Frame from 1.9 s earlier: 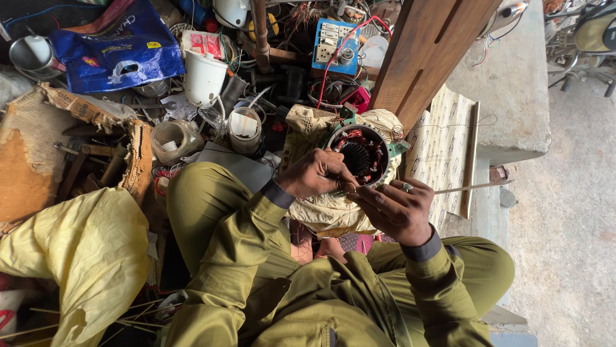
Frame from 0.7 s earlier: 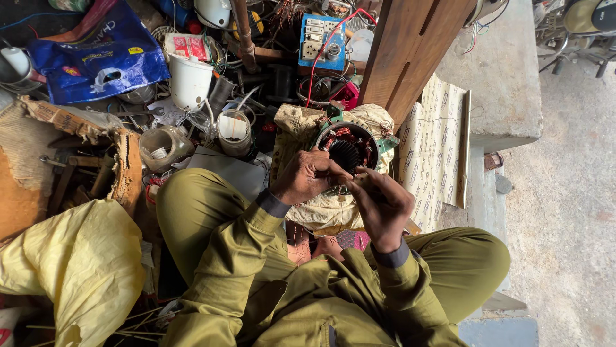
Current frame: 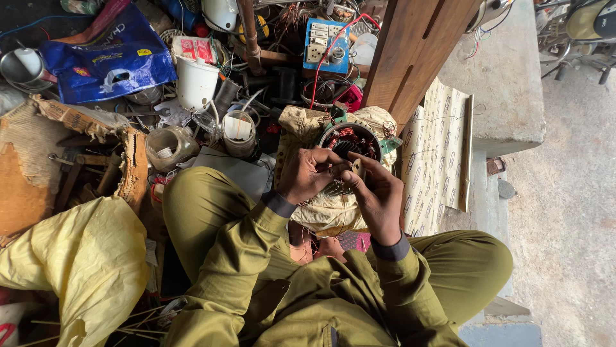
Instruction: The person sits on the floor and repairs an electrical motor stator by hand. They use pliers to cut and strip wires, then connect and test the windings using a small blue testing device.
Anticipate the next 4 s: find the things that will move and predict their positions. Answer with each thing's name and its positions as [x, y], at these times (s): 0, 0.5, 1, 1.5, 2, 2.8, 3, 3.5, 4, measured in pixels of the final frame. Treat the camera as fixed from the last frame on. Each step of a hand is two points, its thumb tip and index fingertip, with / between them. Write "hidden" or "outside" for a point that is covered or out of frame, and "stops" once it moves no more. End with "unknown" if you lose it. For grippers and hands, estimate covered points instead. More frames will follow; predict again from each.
flat metal scraping blade: [358, 169] [398, 185] [440, 202] [429, 191] [446, 219] [452, 212] [454, 209] [454, 207] [471, 211]
thin copper lead wire: [346, 167] [345, 164] [315, 149] [293, 155] hidden hidden hidden hidden hidden
left hand: [343, 170]/[344, 164] [340, 163]/[342, 162] [307, 140]/[311, 138] [296, 161]/[287, 148] [359, 234]/[362, 218] [381, 186]/[379, 162] [378, 183]/[388, 177] [374, 181]/[384, 176] [377, 186]/[378, 180]
right hand: [345, 175]/[352, 153] [433, 218]/[446, 195] [433, 194]/[448, 175] [413, 192]/[429, 171] [373, 179]/[395, 157] [390, 188]/[400, 172] [387, 191]/[399, 174] [386, 194]/[403, 168] [392, 202]/[406, 185]

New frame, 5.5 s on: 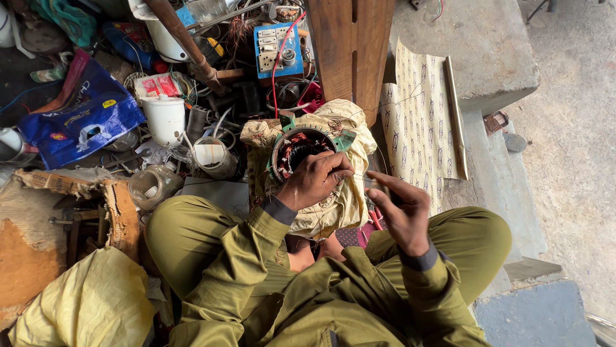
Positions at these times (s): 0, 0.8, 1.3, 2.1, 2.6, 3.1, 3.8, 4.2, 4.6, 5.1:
flat metal scraping blade: hidden hidden hidden hidden hidden [430, 179] [395, 150] [384, 165] hidden hidden
thin copper lead wire: [361, 176] [351, 172] [358, 174] [366, 170] [376, 160] [361, 163] [357, 159] [351, 163] [365, 156] [352, 154]
left hand: [349, 172]/[344, 168] [349, 172]/[344, 167] [354, 176]/[355, 172] [360, 169]/[347, 175] [361, 168]/[339, 178] [350, 163]/[342, 174] [346, 159]/[331, 174] [348, 164]/[352, 174] [348, 158]/[332, 171] [344, 153]/[348, 163]
right hand: [371, 192]/[373, 174] [355, 191]/[356, 166] [352, 191]/[354, 160] [363, 181]/[361, 164] [402, 188]/[399, 170] [363, 178]/[370, 140] [379, 181]/[379, 136] [347, 175]/[351, 154] [411, 169]/[424, 150] [354, 172]/[352, 152]

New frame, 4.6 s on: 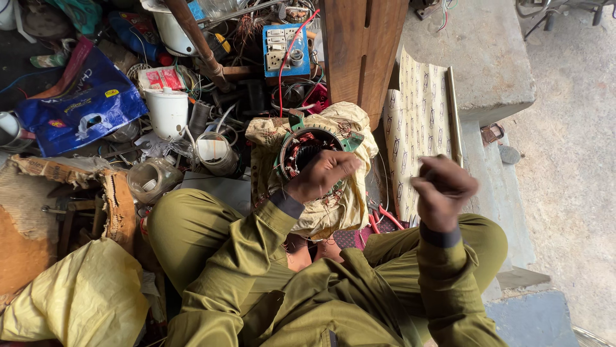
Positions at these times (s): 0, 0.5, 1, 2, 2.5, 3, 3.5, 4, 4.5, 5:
flat metal scraping blade: hidden hidden hidden [487, 163] [382, 182] hidden hidden hidden [406, 166] hidden
thin copper lead wire: [375, 162] [361, 159] [379, 162] [380, 163] [369, 154] [373, 159] [383, 163] [379, 161] [372, 161] [377, 158]
left hand: [358, 162]/[341, 174] [355, 158]/[358, 168] [357, 159]/[344, 171] [357, 163]/[346, 178] [354, 155]/[339, 171] [361, 160]/[354, 172] [366, 166]/[358, 175] [360, 159]/[345, 171] stops
right hand: [421, 178]/[435, 160] [363, 177]/[361, 157] [422, 173]/[414, 158] [390, 191]/[397, 177] [378, 192]/[385, 177] [376, 170]/[371, 160] [425, 163]/[415, 154] [425, 157]/[429, 136] [376, 172]/[379, 153] [458, 141]/[467, 127]

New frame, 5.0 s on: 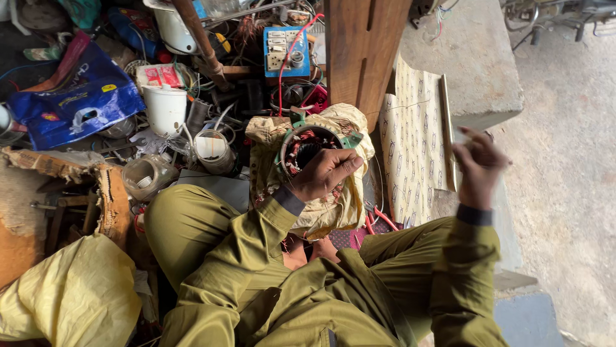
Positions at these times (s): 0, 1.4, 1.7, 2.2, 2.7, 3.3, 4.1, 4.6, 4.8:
thin copper lead wire: hidden hidden [289, 157] [276, 156] [267, 155] [260, 159] hidden hidden hidden
left hand: [360, 161]/[347, 171] [308, 179]/[281, 144] [287, 154]/[275, 143] [265, 152]/[254, 144] [247, 147]/[241, 137] [232, 156]/[223, 149] [229, 146]/[221, 138] [131, 163]/[138, 158] [136, 124]/[145, 117]
right hand: [454, 145]/[462, 131] [368, 183]/[371, 175] [367, 184]/[371, 175] [366, 185]/[369, 176] [368, 186]/[370, 177] [367, 187]/[369, 177] [353, 183]/[357, 180] [369, 180]/[365, 184] [366, 180]/[369, 178]

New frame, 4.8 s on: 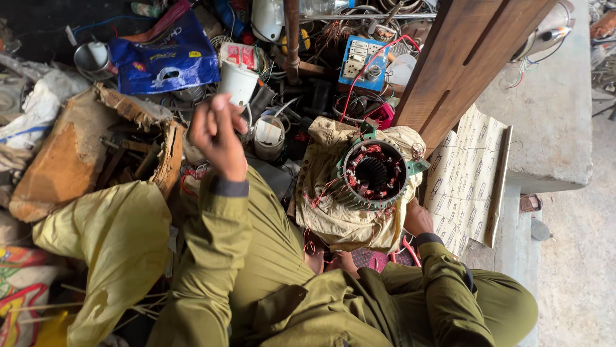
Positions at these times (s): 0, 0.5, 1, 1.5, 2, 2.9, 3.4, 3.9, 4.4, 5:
blue test board with sockets and bulb: [364, 63] [364, 63] [379, 73] [365, 50] [307, 84] [271, 125] [280, 117] [275, 114] [270, 81] [232, 102]
flat metal scraping blade: hidden [436, 241] [436, 228] [437, 226] [437, 247] [438, 244] [434, 246] stops
left hand: [223, 98]/[230, 93] [358, 36]/[350, 50] [364, 71]/[361, 92] [359, 48]/[341, 65] [310, 98]/[302, 113] [280, 127]/[296, 136] [269, 125]/[286, 128] [268, 126]/[275, 130] [256, 98]/[263, 104] [232, 126]/[234, 129]
right hand: [403, 206]/[405, 204] [405, 207]/[398, 207] [411, 192]/[419, 180] [409, 193]/[405, 191] [416, 197]/[406, 199] [413, 196]/[404, 199] [410, 198]/[400, 206] [412, 194]/[400, 204] [410, 200]/[399, 204] [412, 200]/[401, 210]

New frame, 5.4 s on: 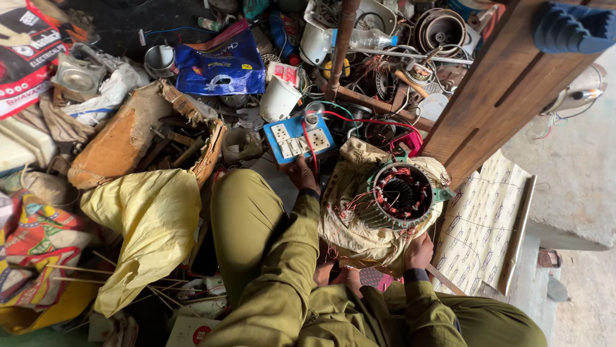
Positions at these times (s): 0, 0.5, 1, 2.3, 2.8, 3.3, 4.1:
blue test board with sockets and bulb: [298, 138] [301, 139] [304, 139] [317, 110] stops
left hand: [296, 148]/[291, 150] [298, 153]/[298, 154] [317, 142]/[307, 153] [284, 167]/[273, 166] [169, 273]/[163, 270] [187, 273]/[183, 268] [248, 208]/[233, 198]
right hand: [429, 221]/[416, 228] [430, 220]/[418, 228] [431, 223]/[417, 232] [410, 203]/[399, 209] [405, 208]/[394, 213] [395, 212]/[392, 209] [374, 221]/[376, 211]

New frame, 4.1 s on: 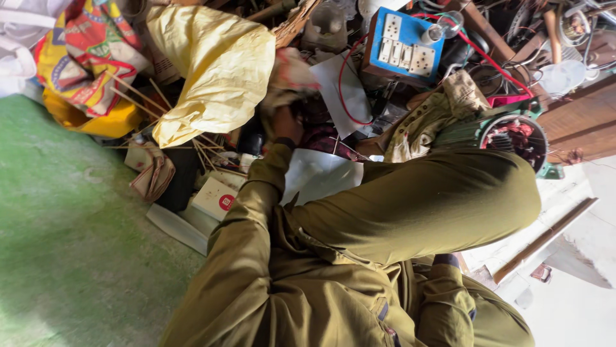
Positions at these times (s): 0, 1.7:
right hand: [435, 182]/[439, 173] [482, 143]/[443, 122]

